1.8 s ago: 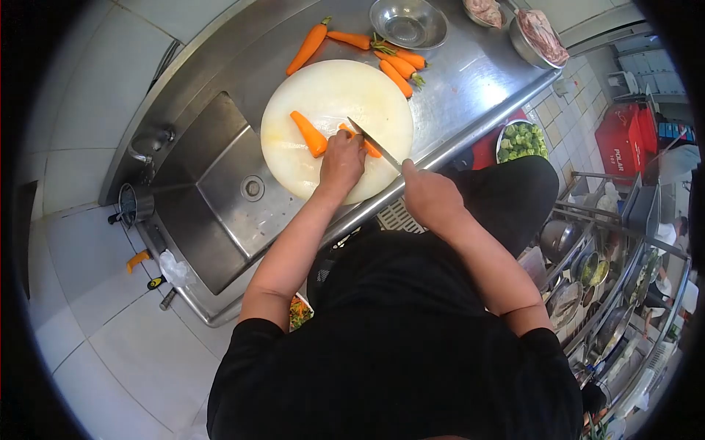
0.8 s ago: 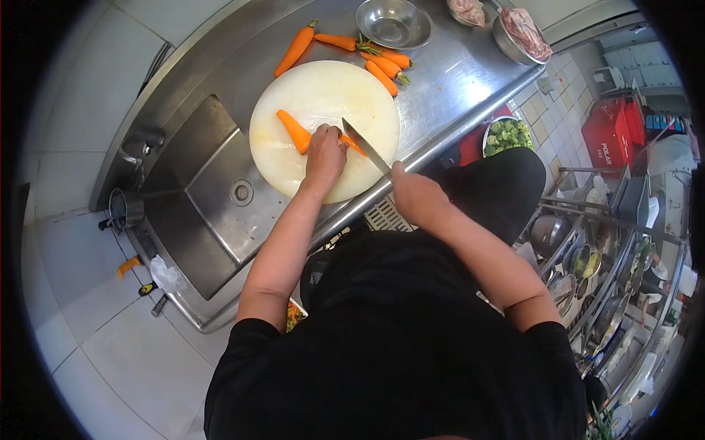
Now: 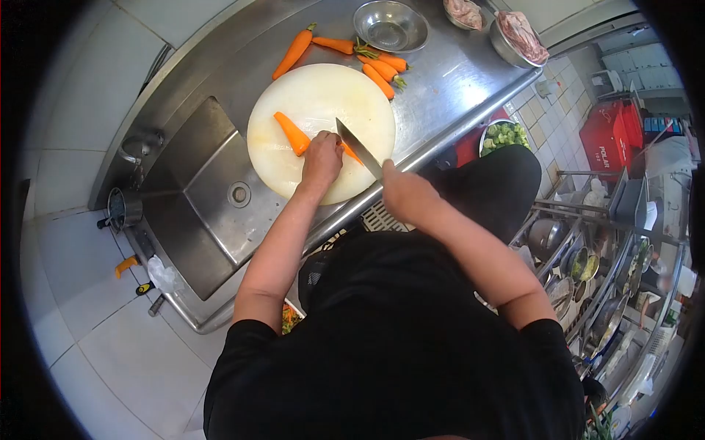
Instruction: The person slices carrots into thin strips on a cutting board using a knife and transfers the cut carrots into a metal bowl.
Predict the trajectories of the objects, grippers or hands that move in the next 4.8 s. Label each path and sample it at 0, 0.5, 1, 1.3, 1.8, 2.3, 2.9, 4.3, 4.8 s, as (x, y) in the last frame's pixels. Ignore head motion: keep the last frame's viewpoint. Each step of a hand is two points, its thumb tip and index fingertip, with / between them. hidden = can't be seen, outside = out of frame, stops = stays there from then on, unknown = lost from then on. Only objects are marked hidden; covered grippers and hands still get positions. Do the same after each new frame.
cleaver with wooden handle: (362, 153) (363, 154) (357, 148) (362, 156) (358, 152) (384, 170) (391, 153) (502, 60) (485, 53)
perforated metal bowl: (390, 26) (390, 26) (390, 26) (390, 26) (390, 26) (390, 26) (390, 26) (433, 58) (442, 96)
thin carrot slice, cut into strips: (349, 151) (347, 150) (345, 151) (344, 151) (342, 152) (360, 149) (350, 150) (438, 61) (449, 97)
left hand: (342, 146)/(339, 141) (342, 148)/(339, 144) (341, 146)/(340, 144) (338, 146)/(337, 144) (339, 147)/(339, 144) (363, 161)/(352, 159) (349, 165)/(336, 156) (420, 90)/(429, 89) (387, 132)/(399, 115)
right hand: (394, 185)/(394, 177) (394, 189)/(394, 182) (388, 178)/(390, 172) (390, 187)/(391, 180) (390, 184)/(391, 177) (406, 191)/(412, 173) (416, 173)/(420, 181) (504, 81)/(498, 89) (489, 75)/(486, 82)

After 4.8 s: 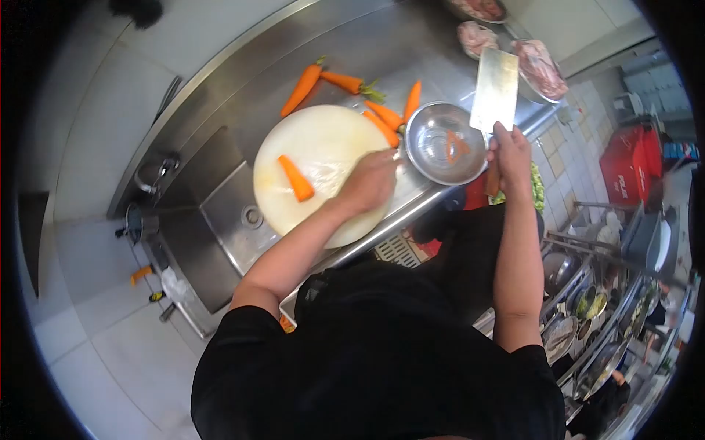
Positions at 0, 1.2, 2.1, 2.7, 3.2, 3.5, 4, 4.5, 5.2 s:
cleaver with wooden handle: (495, 97) (356, 210) (362, 216) (361, 207) (361, 213) (363, 209) (359, 214) (361, 209) (363, 210)
large peeled carrot piece: (296, 179) (334, 204) (334, 203) (336, 202) (336, 201) (338, 200) stops
left hand: (389, 179)/(402, 162) (344, 222)/(340, 201) (344, 222)/(340, 200) (344, 220)/(340, 198) (347, 218)/(340, 197) stops
right hand: (497, 123)/(494, 130) (391, 246)/(394, 238) (404, 259)/(403, 249) (395, 244)/(395, 235) (400, 253)/(399, 243) (398, 243)/(399, 234) (399, 257)/(398, 248) (395, 248)/(396, 240) (396, 243)/(396, 235)

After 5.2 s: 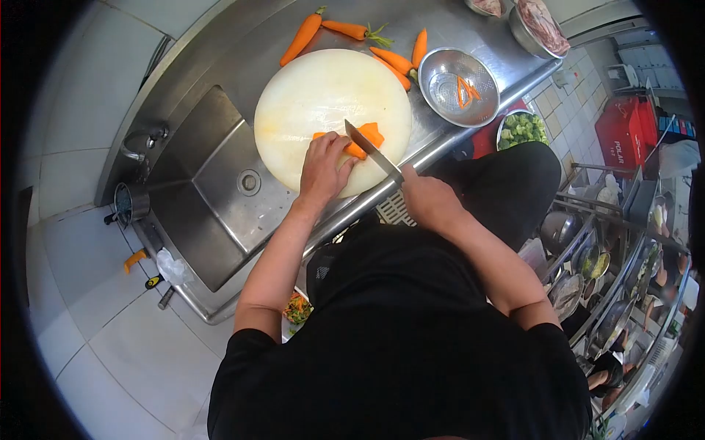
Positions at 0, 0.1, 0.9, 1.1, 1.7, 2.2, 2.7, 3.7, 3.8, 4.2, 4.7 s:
cleaver with wooden handle: (377, 154) (376, 152) (374, 155) (375, 159) (371, 155) (368, 156) (370, 159) (363, 156) stops
left hand: (356, 161)/(348, 141) (356, 161)/(348, 142) (355, 161)/(348, 142) (355, 160)/(347, 141) (351, 157)/(346, 142) (352, 157)/(346, 142) (346, 155)/(341, 140) (347, 155)/(342, 141) (346, 155)/(342, 141) (345, 154)/(341, 140) (333, 147)/(330, 138)
right hand: (414, 188)/(414, 179) (416, 193)/(415, 183) (411, 198)/(411, 186) (412, 204)/(413, 193) (406, 197)/(409, 187) (402, 189)/(403, 179) (404, 202)/(408, 188) (397, 196)/(399, 185) (396, 192)/(397, 181) (402, 192)/(403, 184) (398, 181)/(398, 173)

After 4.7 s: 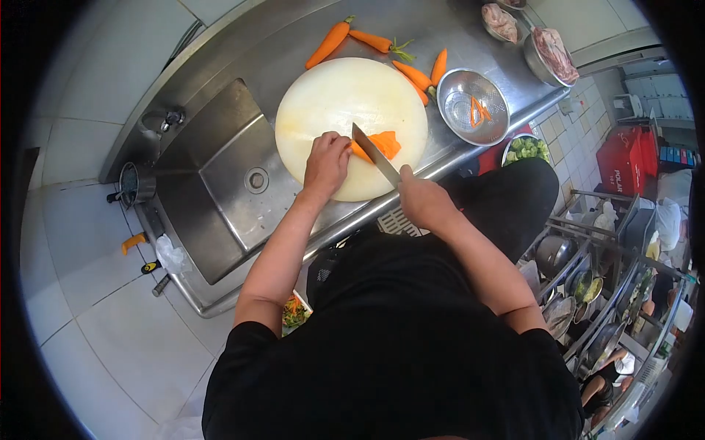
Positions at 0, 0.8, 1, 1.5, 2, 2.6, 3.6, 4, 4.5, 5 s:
right hand: (411, 190)/(412, 182) (407, 188)/(408, 181) (409, 196)/(412, 190) (406, 197)/(406, 189) (395, 188)/(395, 181) (413, 199)/(414, 191) (409, 191)/(411, 187) (398, 179)/(403, 173) (402, 188)/(403, 181) (400, 188)/(406, 182)

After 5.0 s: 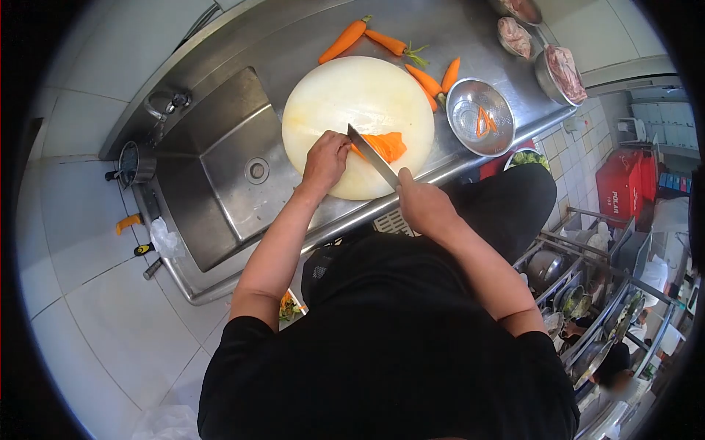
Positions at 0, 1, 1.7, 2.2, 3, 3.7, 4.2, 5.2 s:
cleaver with wooden handle: (376, 159) (372, 155) (403, 137) (390, 97) (395, 100) (395, 100) (395, 100) (417, 145)
large peeled carrot piece: (381, 147) (381, 146) (373, 148) (384, 147) (384, 152) (379, 153) (376, 154) (370, 159)
left hand: (348, 146)/(349, 142) (345, 146)/(346, 140) (349, 147)/(347, 133) (396, 168)/(383, 126) (392, 163)/(391, 138) (386, 166)/(384, 141) (381, 163)/(379, 140) (376, 181)/(370, 139)
right hand: (403, 190)/(410, 185) (400, 180)/(406, 176) (430, 170)/(434, 159) (412, 137)/(401, 123) (398, 161)/(402, 148) (396, 161)/(398, 150) (394, 156)/(391, 150) (441, 178)/(436, 163)

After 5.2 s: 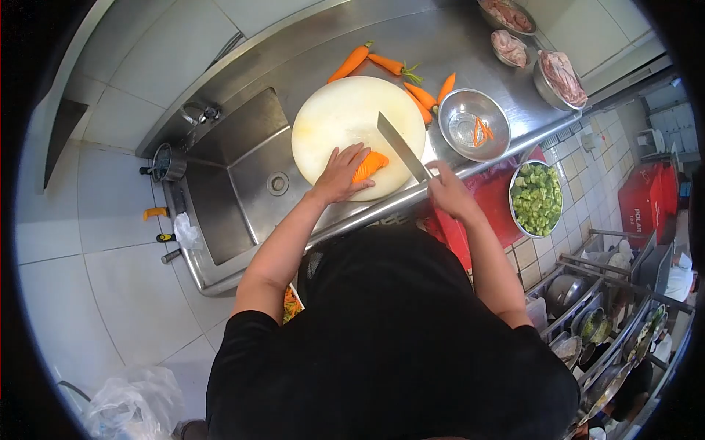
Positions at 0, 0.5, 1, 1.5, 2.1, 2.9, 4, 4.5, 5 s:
cleaver with wooden handle: (407, 151) (421, 169) (419, 172) (408, 175) (417, 174) (420, 173) (389, 157) (390, 164) (383, 153)
left hand: (374, 186)/(368, 148) (369, 194)/(359, 140) (360, 190)/(349, 144) (339, 180)/(337, 172) (341, 170)/(339, 165) (344, 181)/(344, 155) (377, 170)/(378, 161) stops
right hand: (432, 182)/(430, 169) (438, 199)/(439, 196) (439, 205)/(439, 201) (422, 214)/(428, 212) (433, 210)/(433, 207) (438, 208)/(437, 206) (418, 190)/(422, 185) (417, 199)/(421, 193) (413, 188)/(416, 181)

